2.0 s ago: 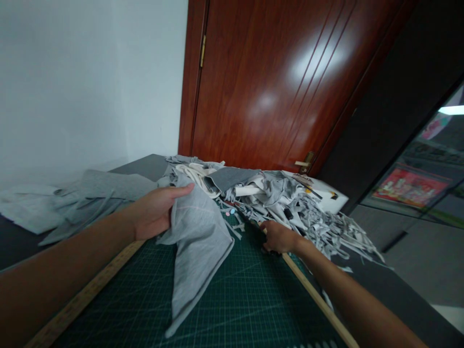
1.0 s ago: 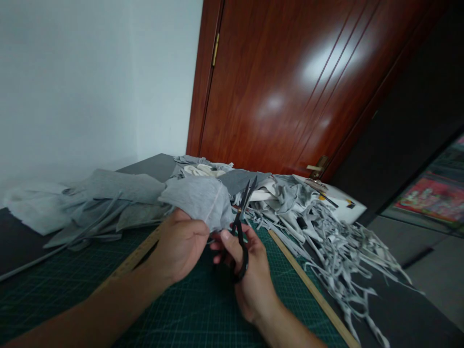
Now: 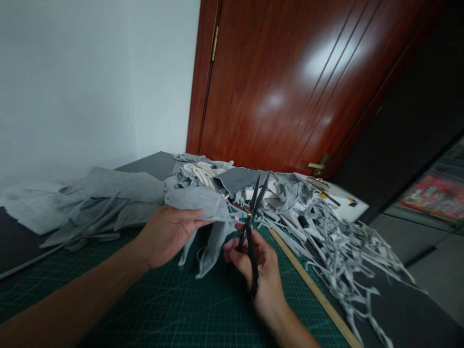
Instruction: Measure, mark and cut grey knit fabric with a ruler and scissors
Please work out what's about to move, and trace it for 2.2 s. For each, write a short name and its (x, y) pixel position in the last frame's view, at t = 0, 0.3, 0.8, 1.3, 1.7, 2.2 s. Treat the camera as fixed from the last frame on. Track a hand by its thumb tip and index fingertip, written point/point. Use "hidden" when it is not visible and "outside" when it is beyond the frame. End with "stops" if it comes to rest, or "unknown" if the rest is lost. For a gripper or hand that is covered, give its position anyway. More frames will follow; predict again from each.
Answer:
grey knit fabric piece: (203, 210) (185, 193) (153, 170) (158, 176) (162, 181) (165, 186)
black tailor's scissors: (249, 224) (223, 239) (208, 248) stops
left hand: (209, 210)/(212, 193) (198, 201)/(192, 173) (183, 184)/(164, 154) unknown
right hand: (226, 251)/(235, 231) (208, 288)/(211, 247) (194, 294)/(197, 260) (190, 305)/(194, 261) stops

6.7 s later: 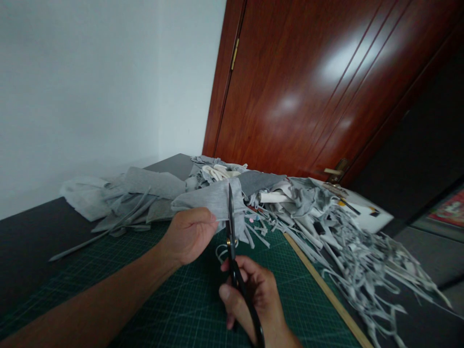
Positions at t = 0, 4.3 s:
left hand: (216, 218)/(206, 217) (215, 188)/(227, 181)

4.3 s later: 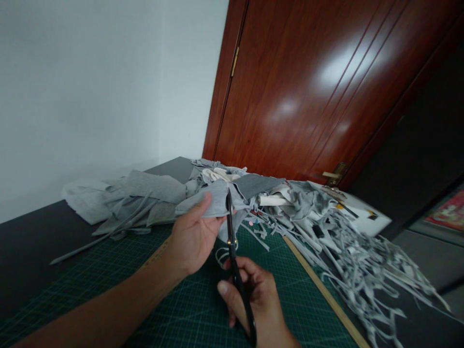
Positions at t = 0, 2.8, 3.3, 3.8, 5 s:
grey knit fabric piece: (215, 200) (222, 210) hidden hidden (204, 194)
left hand: (215, 191)/(227, 184) (227, 248)/(235, 256) unknown
right hand: (216, 284)/(219, 271) (226, 281)/(223, 266) (224, 276)/(223, 267) (222, 274)/(223, 265) (212, 307)/(217, 276)

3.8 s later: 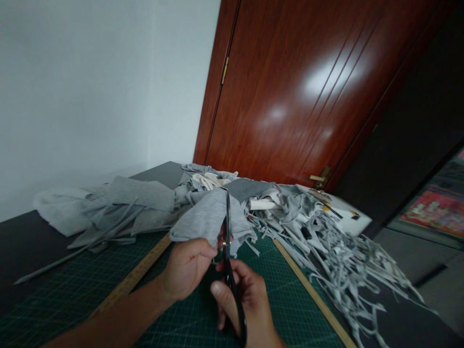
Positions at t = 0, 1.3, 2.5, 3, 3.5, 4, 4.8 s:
grey knit fabric piece: hidden (192, 202) (196, 199) (197, 209) (202, 221) (206, 231) hidden
black tailor's scissors: (226, 251) (219, 258) (211, 261) (214, 259) (223, 255) stops
right hand: (210, 284)/(212, 274) (200, 320)/(207, 286) (205, 306)/(201, 290) (206, 304)/(202, 287) (215, 287)/(210, 274) (214, 303)/(208, 279) (212, 306)/(209, 279)

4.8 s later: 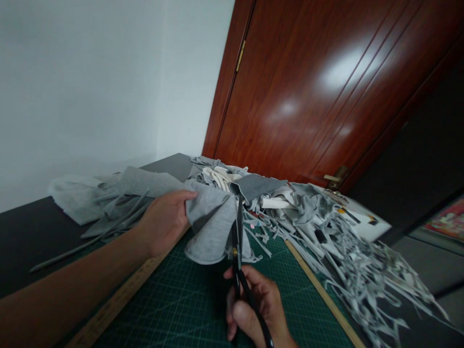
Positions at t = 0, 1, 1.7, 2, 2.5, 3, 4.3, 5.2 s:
grey knit fabric piece: hidden hidden (183, 237) (180, 240) (178, 242) (176, 243) (172, 247) (172, 242)
black tailor's scissors: (237, 257) (224, 266) (219, 275) (218, 276) (218, 278) stops
right hand: (232, 313)/(223, 279) (225, 331)/(217, 288) outside/(209, 305) outside/(210, 302) outside/(212, 303) outside/(211, 307) outside/(210, 306) outside/(210, 312)

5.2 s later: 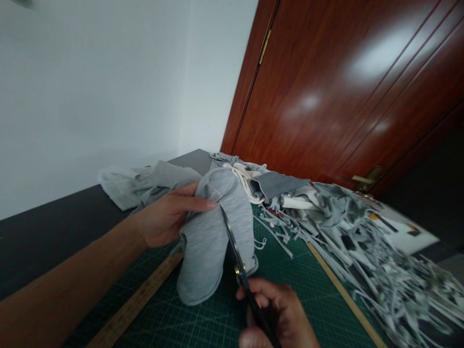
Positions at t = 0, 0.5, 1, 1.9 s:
right hand: (240, 345)/(236, 301) outside/(232, 305) (237, 342)/(236, 300) outside/(236, 292)

